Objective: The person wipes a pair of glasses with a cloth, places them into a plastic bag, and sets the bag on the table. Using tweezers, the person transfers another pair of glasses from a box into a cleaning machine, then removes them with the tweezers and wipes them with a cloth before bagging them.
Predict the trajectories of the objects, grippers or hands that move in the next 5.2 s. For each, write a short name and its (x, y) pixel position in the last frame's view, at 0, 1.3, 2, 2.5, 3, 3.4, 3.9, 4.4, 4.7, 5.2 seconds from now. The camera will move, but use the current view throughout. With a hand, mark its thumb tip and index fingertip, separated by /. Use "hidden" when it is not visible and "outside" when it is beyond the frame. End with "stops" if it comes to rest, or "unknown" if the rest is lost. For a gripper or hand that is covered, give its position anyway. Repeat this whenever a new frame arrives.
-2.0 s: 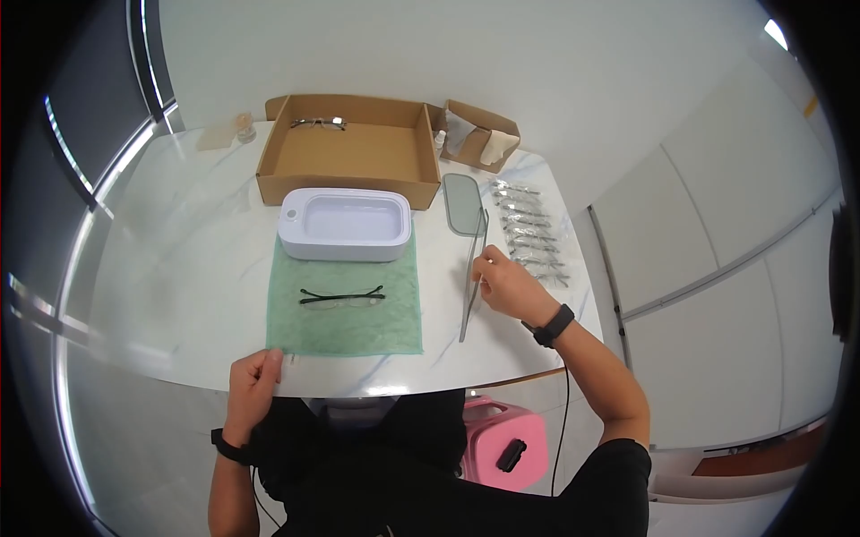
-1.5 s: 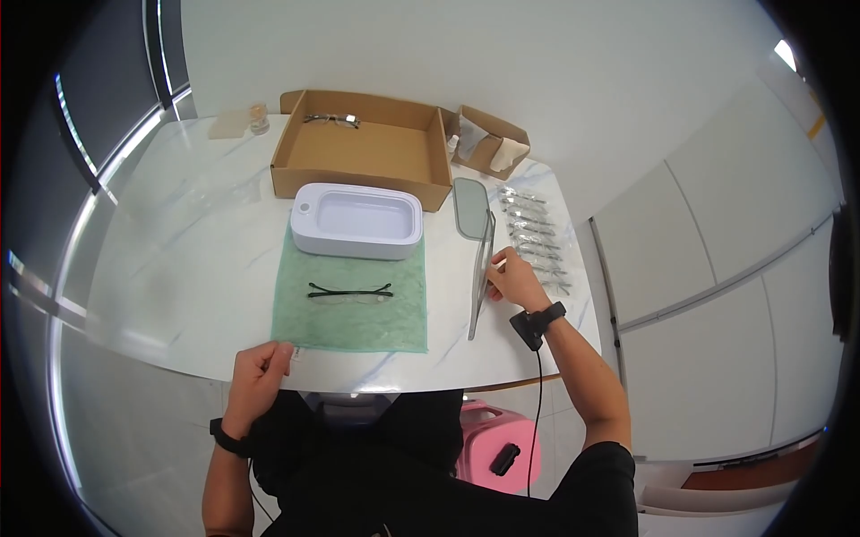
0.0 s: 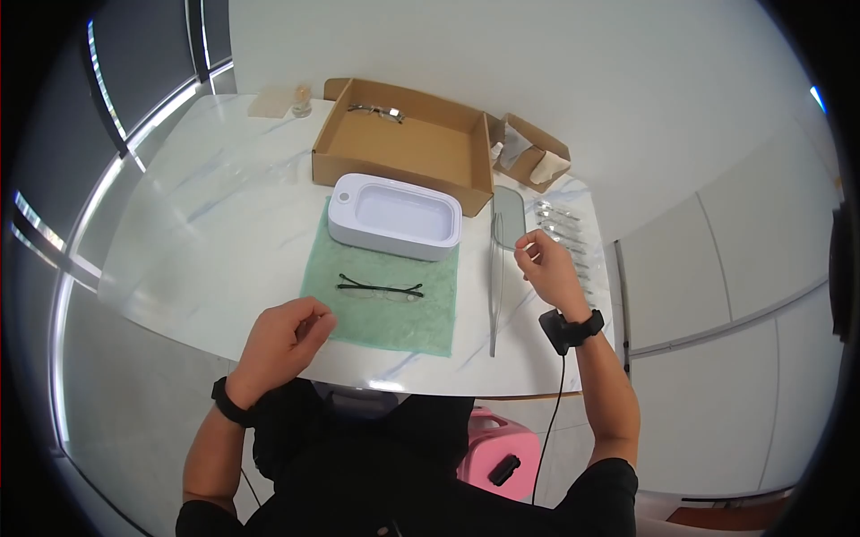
glasses with black temples: (379, 290) (383, 290) (383, 302) (370, 350) (390, 356) (381, 330) (419, 292) (386, 341) (379, 320) (434, 319)
grey cleaning cloth: (513, 146) (548, 144) (478, 303) (375, 346) (424, 348) (416, 324) (450, 313) (491, 312) (488, 339) (396, 326)
left hand: (329, 321)/(322, 326) (339, 288)/(332, 286) (350, 317)/(342, 310) (360, 361)/(356, 353) (352, 376)/(347, 369) (332, 346)/(329, 340) (359, 330)/(358, 323) (357, 328)/(353, 324) (334, 315)/(330, 312) (367, 331)/(367, 326)
right hand: (519, 253)/(521, 249) (574, 149)/(567, 147) (507, 307)/(493, 287) (397, 357)/(380, 341) (442, 349)/(436, 339) (435, 330)/(433, 310) (388, 341)/(371, 312) (511, 320)/(518, 292) (499, 340)/(494, 317) (400, 338)/(395, 306)

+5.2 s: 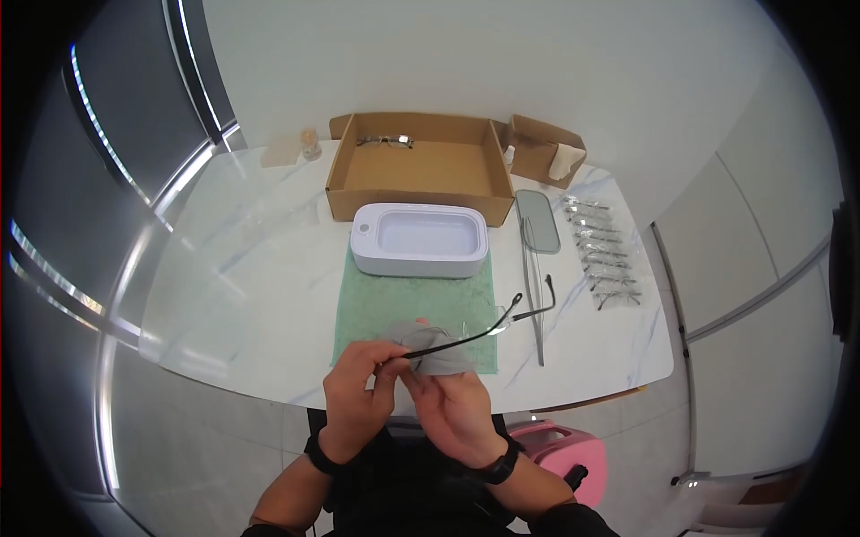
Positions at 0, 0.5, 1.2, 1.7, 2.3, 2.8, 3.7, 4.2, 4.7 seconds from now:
glasses with black temples: (468, 336) (455, 337) (445, 348) (441, 355) (429, 368) (408, 359) (374, 327) stops
grey cleaning cloth: (430, 349) (419, 348) (443, 329) (464, 323) (481, 358) (567, 214) (532, 125) (525, 149) (525, 149)
beige cleaning cloth: (566, 161) (566, 161) (566, 161) (566, 161) (566, 161) (566, 161) (566, 161) (559, 166) (599, 183)
left hand: (398, 358)/(398, 353) (397, 367)/(395, 364) (387, 374)/(388, 373) (387, 385)/(383, 381) (367, 394)/(363, 384) (351, 386)/(344, 384) (316, 346)/(316, 355) (323, 341)/(323, 350) (333, 345)/(336, 346)
right hand: (435, 361)/(426, 328) (430, 354)/(423, 326) (455, 339)/(449, 308) (470, 333)/(468, 298) (496, 344)/(491, 322) (587, 192)/(590, 195) (549, 105)/(552, 111) (562, 154)/(565, 144) (607, 176)/(588, 166)

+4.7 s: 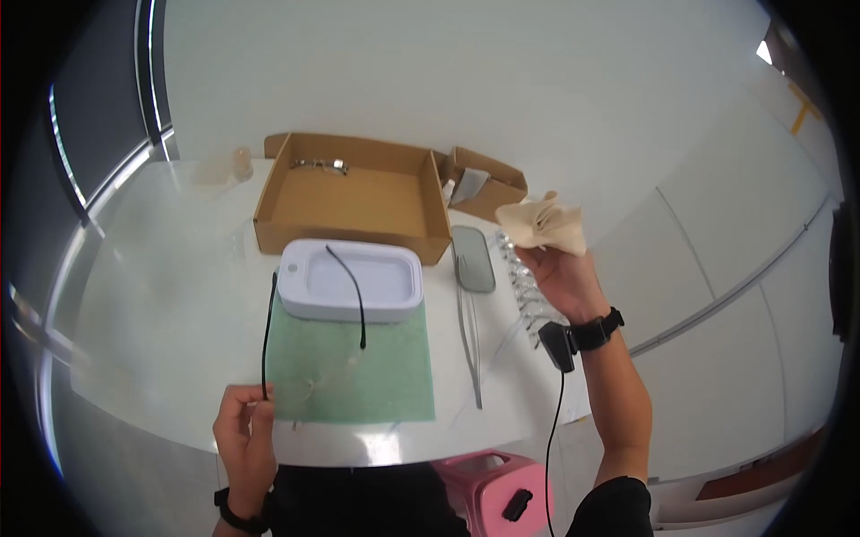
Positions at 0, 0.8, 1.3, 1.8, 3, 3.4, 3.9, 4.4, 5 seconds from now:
glasses with black temples: (313, 380) (354, 386) (382, 398) (390, 410) (356, 398) (362, 403) (376, 416) (345, 394) (358, 406)
beige cleaning cloth: (543, 226) (324, 397) (345, 427) (361, 451) (346, 455) (347, 444) (371, 430) (466, 408) (404, 395)
left hand: (266, 400)/(269, 399) (325, 424)/(325, 413) (340, 454)/(335, 412) (357, 455)/(352, 427) (311, 439)/(332, 433) (314, 436)/(338, 447) (316, 445)/(341, 452) (301, 433)/(310, 438) (307, 437)/(315, 435)
right hand: (554, 221)/(534, 209) (345, 430)/(333, 403) (357, 442)/(358, 427) (378, 459)/(362, 445) (352, 459)/(365, 452) (361, 456)/(351, 451) (396, 440)/(382, 438) (477, 422)/(458, 409) (438, 404)/(402, 382)

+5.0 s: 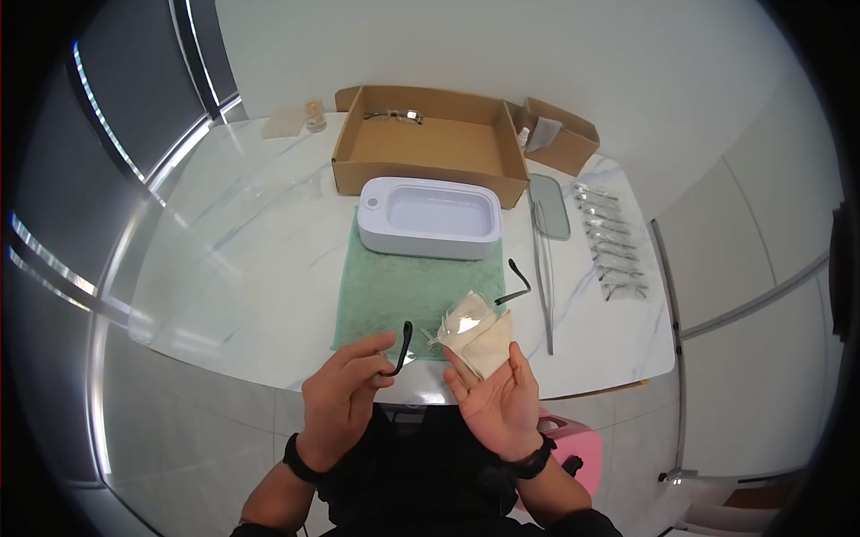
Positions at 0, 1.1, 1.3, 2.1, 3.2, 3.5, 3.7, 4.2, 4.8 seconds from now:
glasses with black temples: (433, 338) (459, 363) (461, 363) (458, 361) (444, 360) (449, 363) (440, 361) (436, 342) (426, 315)
beige cleaning cloth: (477, 336) (477, 332) (485, 339) (480, 331) (469, 330) (482, 319) (467, 329) (510, 311) (466, 332)
left hand: (377, 368)/(386, 365) (421, 406)/(425, 400) (422, 407)/(420, 405) (413, 395)/(418, 395) (393, 394)/(404, 393) (397, 397)/(410, 394) (397, 390)/(405, 387) (388, 380)/(392, 380) (368, 358)/(374, 355)
right hand: (513, 343)/(478, 319) (490, 314)/(465, 325) (512, 312)/(480, 336) (488, 313)/(468, 328) (464, 332)/(448, 311) (492, 317)/(474, 299) (478, 327)/(448, 313) (511, 310)/(493, 287) (468, 347)/(450, 308)

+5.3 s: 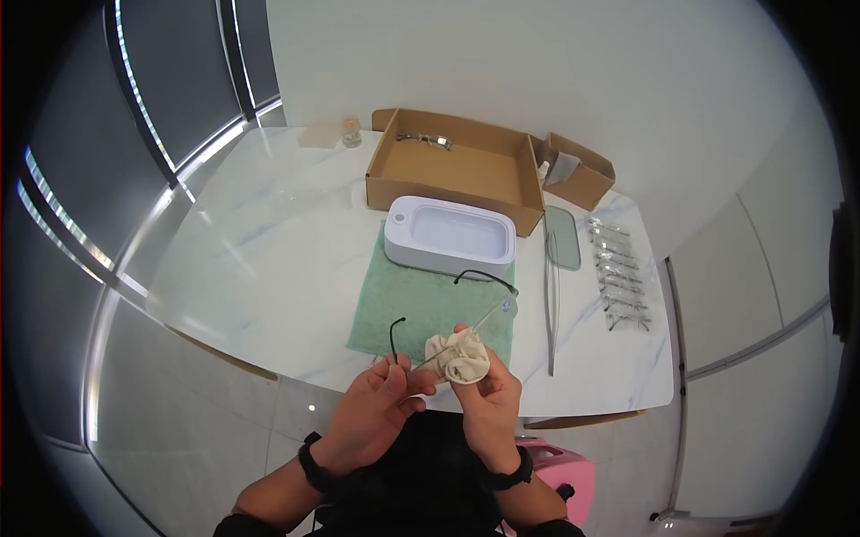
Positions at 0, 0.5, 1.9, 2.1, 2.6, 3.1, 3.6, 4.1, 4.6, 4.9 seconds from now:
glasses with black temples: (458, 336) (462, 341) (442, 322) (445, 340) (442, 362) (444, 367) (444, 365) (433, 369) (449, 360) (442, 364)
beige cleaning cloth: (457, 356) (456, 366) (424, 349) (424, 381) (426, 415) (431, 414) (430, 418) (426, 412) (410, 408) (404, 416)
left hand: (389, 367)/(406, 372) (410, 384)/(410, 384) (416, 375)/(408, 354) (420, 386)/(410, 371) (424, 409)/(423, 398) (425, 426)/(434, 389) (427, 432)/(427, 409) (422, 410)/(412, 403) (403, 373)/(409, 386) (405, 375)/(411, 394)
right hand: (453, 367)/(456, 329) (469, 380)/(455, 352) (449, 386)/(432, 345) (441, 389)/(426, 371) (428, 418)/(425, 399) (439, 411)/(430, 400) (436, 412)/(434, 398) (430, 415)/(419, 393) (430, 404)/(420, 390) (418, 416)/(414, 400)

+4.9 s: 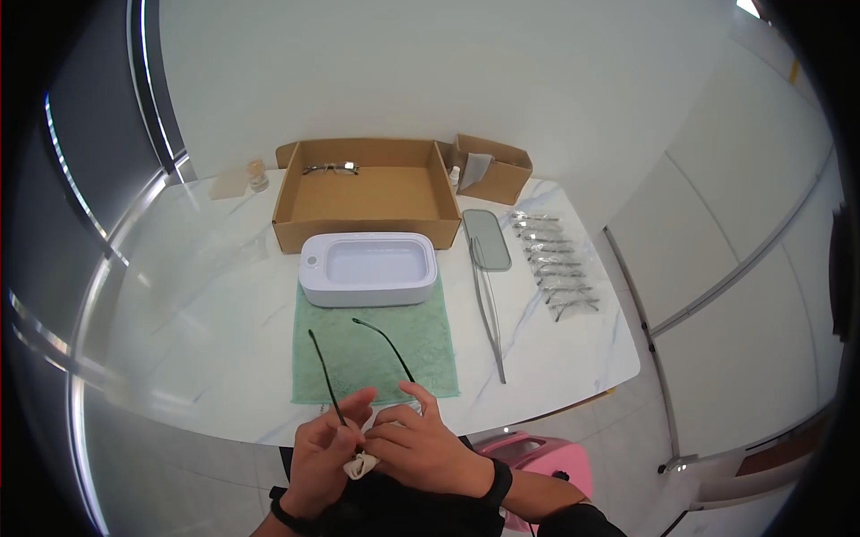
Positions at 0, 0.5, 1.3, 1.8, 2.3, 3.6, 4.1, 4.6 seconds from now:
glasses with black temples: (382, 405) (377, 413) (387, 396) (377, 386) (407, 404) (409, 404) (398, 406) (383, 400)
beige cleaning cloth: (360, 463) (376, 465) (421, 432) (438, 386) (421, 370) (427, 371) (416, 375) (422, 386)
left hand: (345, 428)/(359, 442) (327, 432)/(351, 465) (361, 444)/(350, 437) (361, 439)/(348, 429) (381, 451)/(380, 442) (373, 445)/(376, 438) (364, 446)/(367, 441) (346, 439)/(338, 432)
right hand: (375, 459)/(364, 446) (392, 452)/(382, 446) (423, 425)/(410, 420) (455, 376)/(419, 364) (427, 382)/(408, 352) (420, 373)/(416, 355) (431, 360)/(409, 353) (443, 402)/(410, 353)

